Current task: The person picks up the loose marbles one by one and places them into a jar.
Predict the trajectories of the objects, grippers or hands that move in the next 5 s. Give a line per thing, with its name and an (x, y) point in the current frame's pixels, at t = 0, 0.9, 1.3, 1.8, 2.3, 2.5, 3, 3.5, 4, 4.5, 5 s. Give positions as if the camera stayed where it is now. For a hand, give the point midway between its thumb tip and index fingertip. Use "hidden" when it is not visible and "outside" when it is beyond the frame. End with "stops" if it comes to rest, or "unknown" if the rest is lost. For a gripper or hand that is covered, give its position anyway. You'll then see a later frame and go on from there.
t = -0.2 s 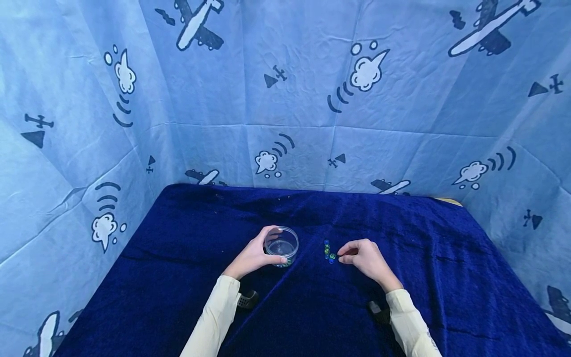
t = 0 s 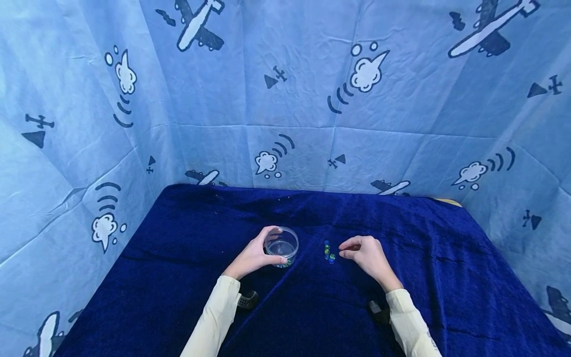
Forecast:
dark glass marble: (340, 252) (318, 239) (311, 238) (298, 238) (293, 237) (292, 237) (290, 238) (289, 237) hidden hidden hidden
right hand: (350, 251) (329, 238) (322, 237) (309, 237) (304, 236) (303, 236) (301, 237) (301, 236) (302, 234) (307, 230) (314, 230)

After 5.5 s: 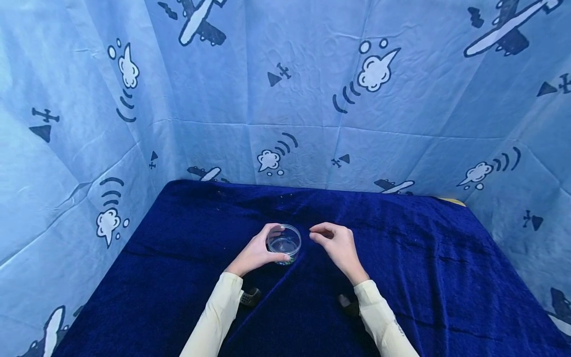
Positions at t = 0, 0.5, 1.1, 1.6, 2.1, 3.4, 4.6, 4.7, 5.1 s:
green and white glass marble: hidden hidden hidden (334, 255) (334, 255) (333, 254) (333, 241) (331, 238) (325, 234)
right hand: (322, 231) (326, 232) (330, 234) (336, 238) (341, 241) (345, 255) (345, 241) (343, 238) (336, 233)

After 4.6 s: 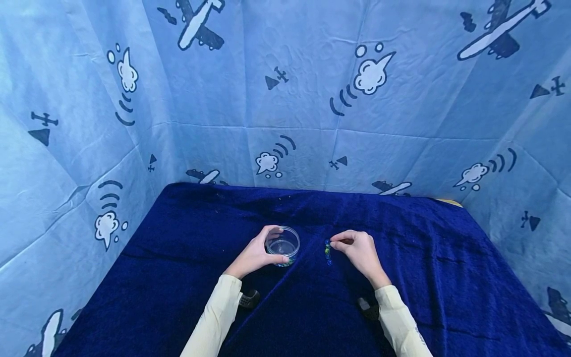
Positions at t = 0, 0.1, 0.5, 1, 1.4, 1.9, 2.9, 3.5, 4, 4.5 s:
green and white glass marble: (331, 242) (329, 239) (323, 235) (303, 233) (295, 236) (289, 238) (288, 240) stops
right hand: (343, 241) (341, 239) (334, 234) (315, 233) (307, 235) (301, 237) (299, 238) (301, 237) (303, 237) (306, 238)

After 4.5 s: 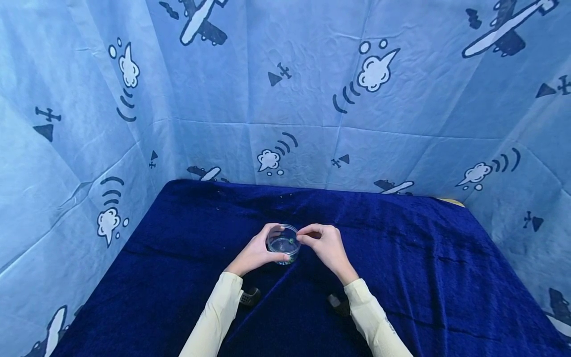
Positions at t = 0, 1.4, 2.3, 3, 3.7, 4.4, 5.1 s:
blue glass marble: (330, 260) (330, 260) (330, 260) (330, 260) (329, 260) (328, 249) (325, 236)
right hand: (308, 236) (324, 235) (334, 243) (340, 253) (341, 262) (340, 249) (336, 236)

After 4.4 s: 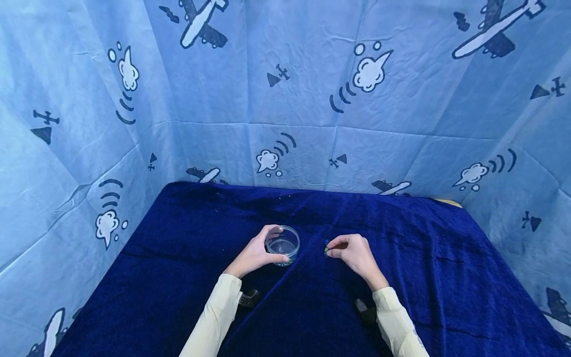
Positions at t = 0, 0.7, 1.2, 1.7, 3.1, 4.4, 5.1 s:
blue glass marble: (327, 250) (324, 238) (313, 238) (304, 236) (292, 238) stops
right hand: (339, 250) (335, 237) (324, 238) (315, 236) (304, 237) stops

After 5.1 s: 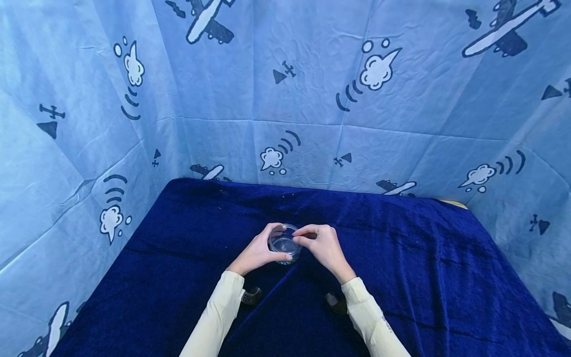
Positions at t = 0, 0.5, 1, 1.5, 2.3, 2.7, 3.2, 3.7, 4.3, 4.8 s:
right hand: (305, 236) (306, 236) (309, 235) (311, 234) (324, 232) (326, 231) (332, 235) (336, 240) (338, 245) (338, 247)

